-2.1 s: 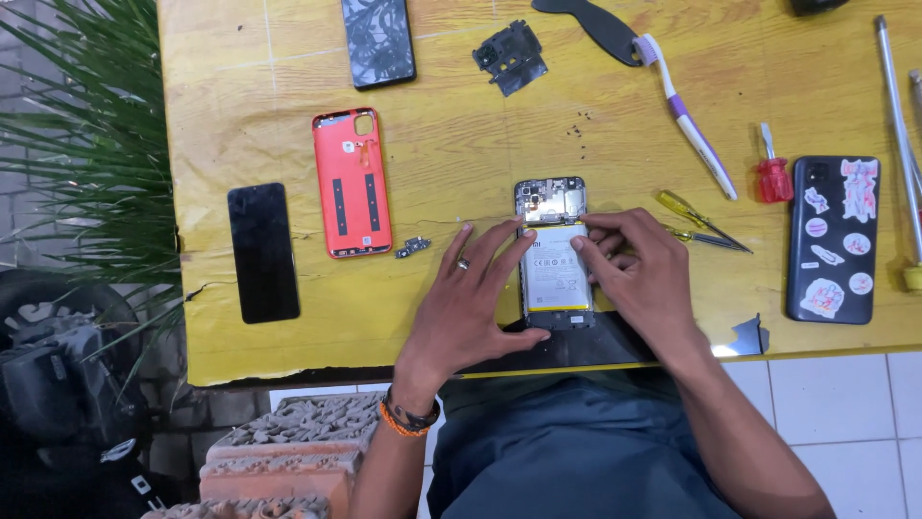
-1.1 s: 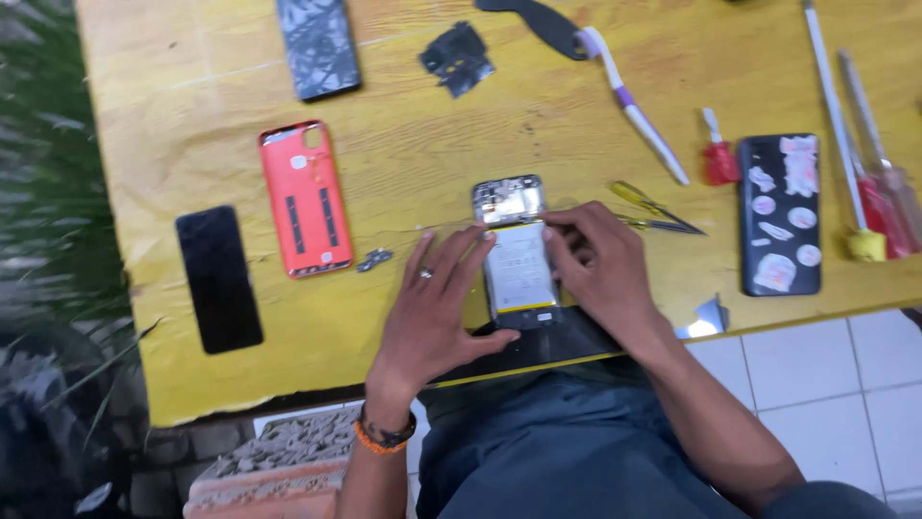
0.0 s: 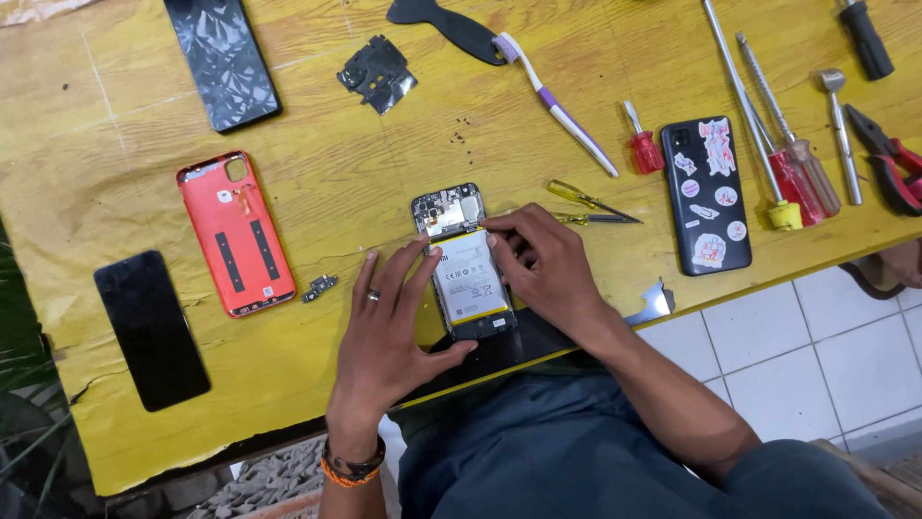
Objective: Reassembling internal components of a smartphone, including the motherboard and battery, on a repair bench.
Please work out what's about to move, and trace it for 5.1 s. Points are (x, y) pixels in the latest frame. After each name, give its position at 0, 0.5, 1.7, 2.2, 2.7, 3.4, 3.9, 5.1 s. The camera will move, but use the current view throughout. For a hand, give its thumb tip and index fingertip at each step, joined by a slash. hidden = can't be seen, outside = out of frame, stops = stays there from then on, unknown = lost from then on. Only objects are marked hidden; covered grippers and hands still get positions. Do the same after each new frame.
left hand: (475, 341)/(441, 250) (475, 343)/(442, 252) (470, 344)/(442, 247) (472, 339)/(444, 249) (474, 340)/(446, 254) (475, 340)/(447, 256) (464, 316)/(442, 243) (475, 340)/(463, 314)
right hand: (496, 235)/(484, 222) (494, 234)/(482, 221) (489, 241)/(483, 222) (490, 238)/(485, 221) (489, 239)/(486, 224) (490, 240)/(486, 227) (488, 247)/(484, 224) (507, 337)/(496, 317)

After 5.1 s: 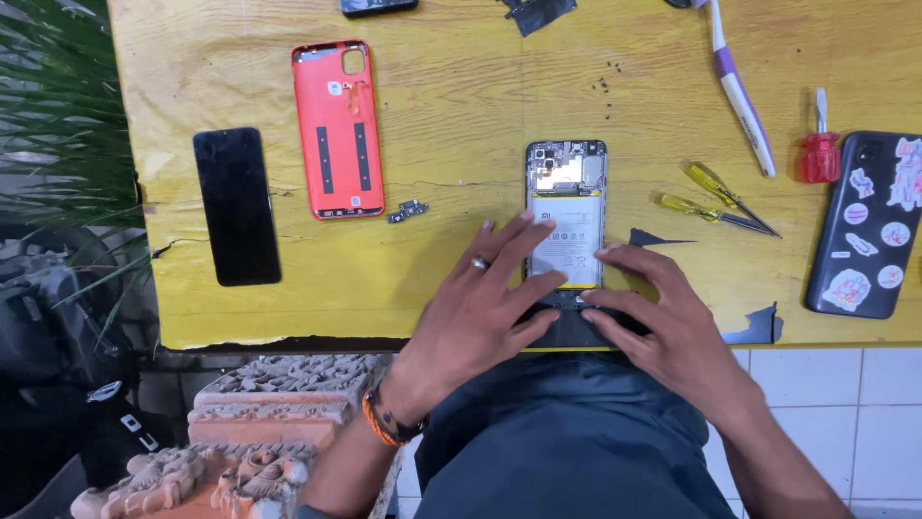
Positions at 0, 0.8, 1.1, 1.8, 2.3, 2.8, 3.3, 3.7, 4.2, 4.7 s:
left hand: (559, 310)/(557, 280) (547, 302)/(543, 300) (545, 304)/(550, 298) (546, 293)/(552, 258) (544, 296)/(567, 224) (540, 293)/(568, 222) (544, 293)/(568, 220) (545, 296)/(571, 220) (551, 292)/(570, 225) (525, 246)/(535, 192)
right hand: (590, 316)/(587, 293) (583, 308)/(577, 302) (577, 306)/(572, 299) (583, 301)/(589, 294) (588, 261)/(596, 241) (593, 200)/(583, 189) (595, 198)/(583, 194) (603, 199)/(587, 190) (602, 186)/(594, 172) (592, 173)/(567, 145)

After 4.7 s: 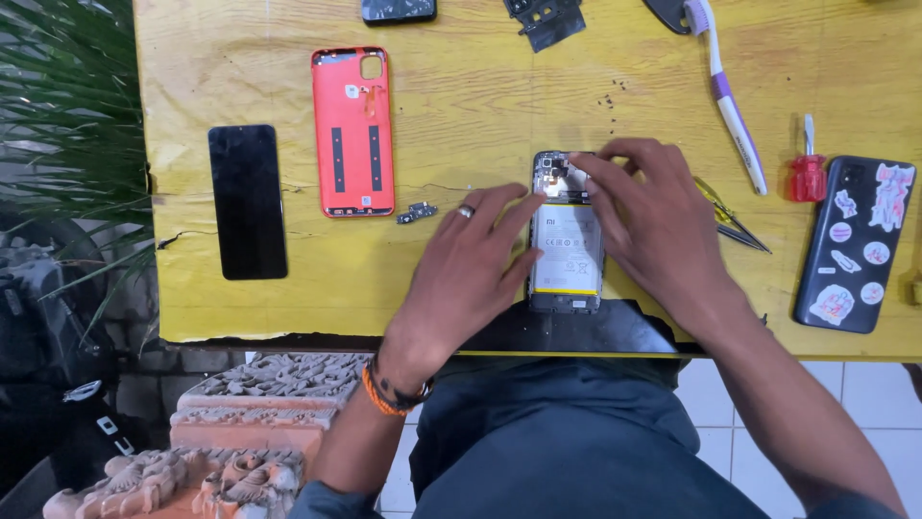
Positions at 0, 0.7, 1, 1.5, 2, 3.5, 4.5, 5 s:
opened smartphone chassis with battery: (566, 232) (566, 232) (566, 232) (566, 232) (566, 232) (567, 224) (550, 175) (564, 145)
black loudspeaker module: (566, 304) (566, 304) (566, 304) (566, 304) (566, 304) (566, 304) (604, 257) (590, 219)
left hand: (531, 250)/(543, 198) (561, 303)/(554, 252) (561, 303)/(564, 288) (551, 300)/(557, 283) (541, 292)/(549, 247) (573, 306)/(565, 257) (568, 180)/(583, 127) (579, 122)/(611, 115)
right hand: (597, 183)/(575, 156) (608, 239)/(596, 217) (613, 289)/(598, 285) (589, 299)/(596, 271) (578, 300)/(605, 270) (586, 285)/(612, 237) (720, 320)/(741, 300) (620, 227)/(646, 168)

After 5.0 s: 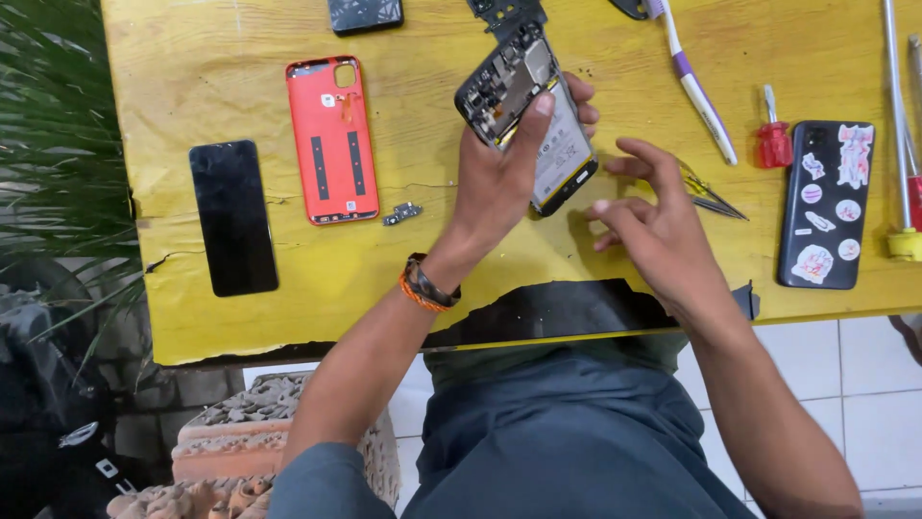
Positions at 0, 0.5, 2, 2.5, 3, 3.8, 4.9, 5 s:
opened smartphone chassis with battery: (536, 123) (533, 121) (553, 143) (564, 158) (544, 141) (546, 142) (560, 151) (562, 153)
left hand: (548, 98)/(579, 91) (557, 135)/(560, 83) (575, 154)/(578, 113) (592, 157)/(598, 110) (566, 133)/(591, 117) (578, 140)/(593, 115) (601, 151)/(602, 113) (601, 153)/(603, 118)
right hand: (601, 204)/(620, 146) (565, 186)/(556, 170) (558, 171)/(551, 163) (568, 162)/(548, 180) (565, 189)/(553, 148) (587, 189)/(571, 167) (596, 155)/(566, 169) (597, 163)/(572, 173)

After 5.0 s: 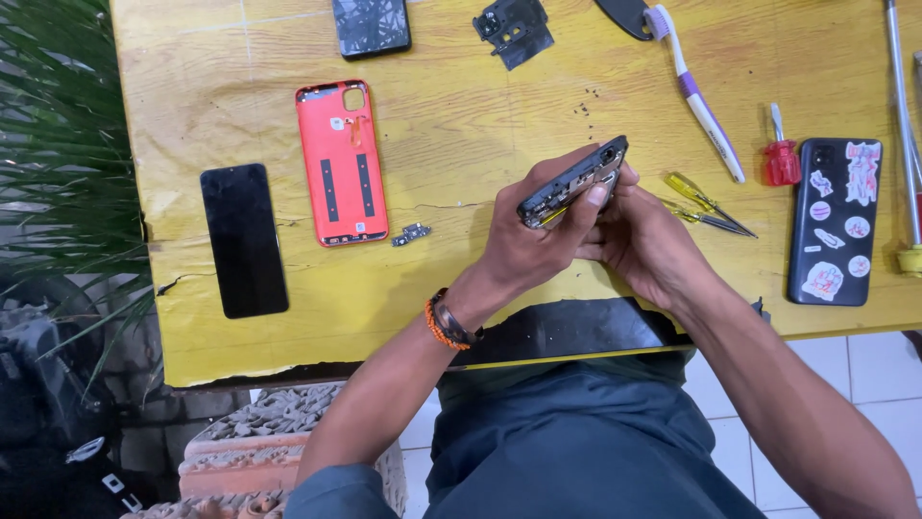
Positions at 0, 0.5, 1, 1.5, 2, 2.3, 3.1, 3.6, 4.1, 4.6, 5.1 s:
opened smartphone chassis with battery: (573, 185) (552, 168) (526, 160) (540, 214) stops
black loudspeaker module: hidden (586, 222) (608, 267) (612, 265) (621, 255) (621, 250) (628, 242) stops
small charging circuit board: (411, 234) (411, 234) (411, 234) (411, 234) (411, 234) (416, 235) (567, 290) (562, 294) (562, 300) (564, 291) (556, 289)
left hand: (612, 184)/(613, 151) (579, 164)/(585, 131) (543, 127)/(518, 100) (553, 178)/(508, 121) (529, 199)/(495, 154) (415, 256)/(414, 231) (549, 295)/(552, 280) (557, 303)/(556, 285) (555, 309)/(556, 298) (548, 304)/(552, 284) (538, 294)/(539, 291)
right hand: (605, 185)/(579, 195) (610, 215)/(585, 176) (623, 257)/(619, 236) (615, 284)/(616, 257) (630, 262)/(629, 246) (635, 253)/(635, 239) (582, 299)/(586, 285) (583, 294)/(583, 278) (578, 301)/(579, 283) (585, 294)/(586, 276) (577, 288)/(575, 285)

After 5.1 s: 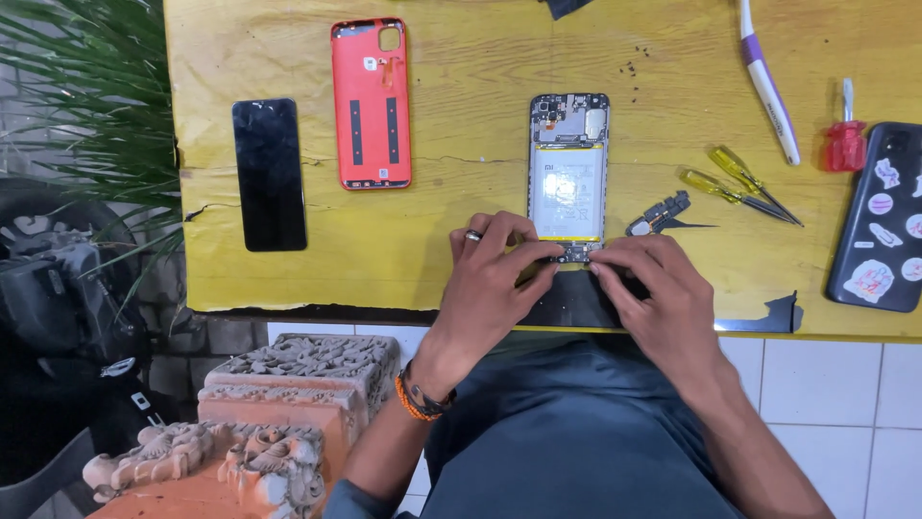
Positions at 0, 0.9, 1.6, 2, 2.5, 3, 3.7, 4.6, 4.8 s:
small charging circuit board: (575, 254) (575, 260) (586, 269) (585, 260) (579, 249) (574, 251) (575, 255) (585, 258) (586, 261)
left hand: (555, 259)/(556, 255) (567, 263)/(565, 258) (574, 267)/(585, 246) (575, 271)/(580, 234) (560, 258)/(565, 230) (563, 259)/(563, 242) (556, 255)/(560, 247) (578, 264)/(578, 248) (578, 260)/(579, 243)
right hand: (596, 257)/(595, 253) (589, 264)/(592, 254) (601, 272)/(609, 233) (609, 264)/(611, 250) (611, 260)/(618, 234) (594, 257)/(594, 247) stops

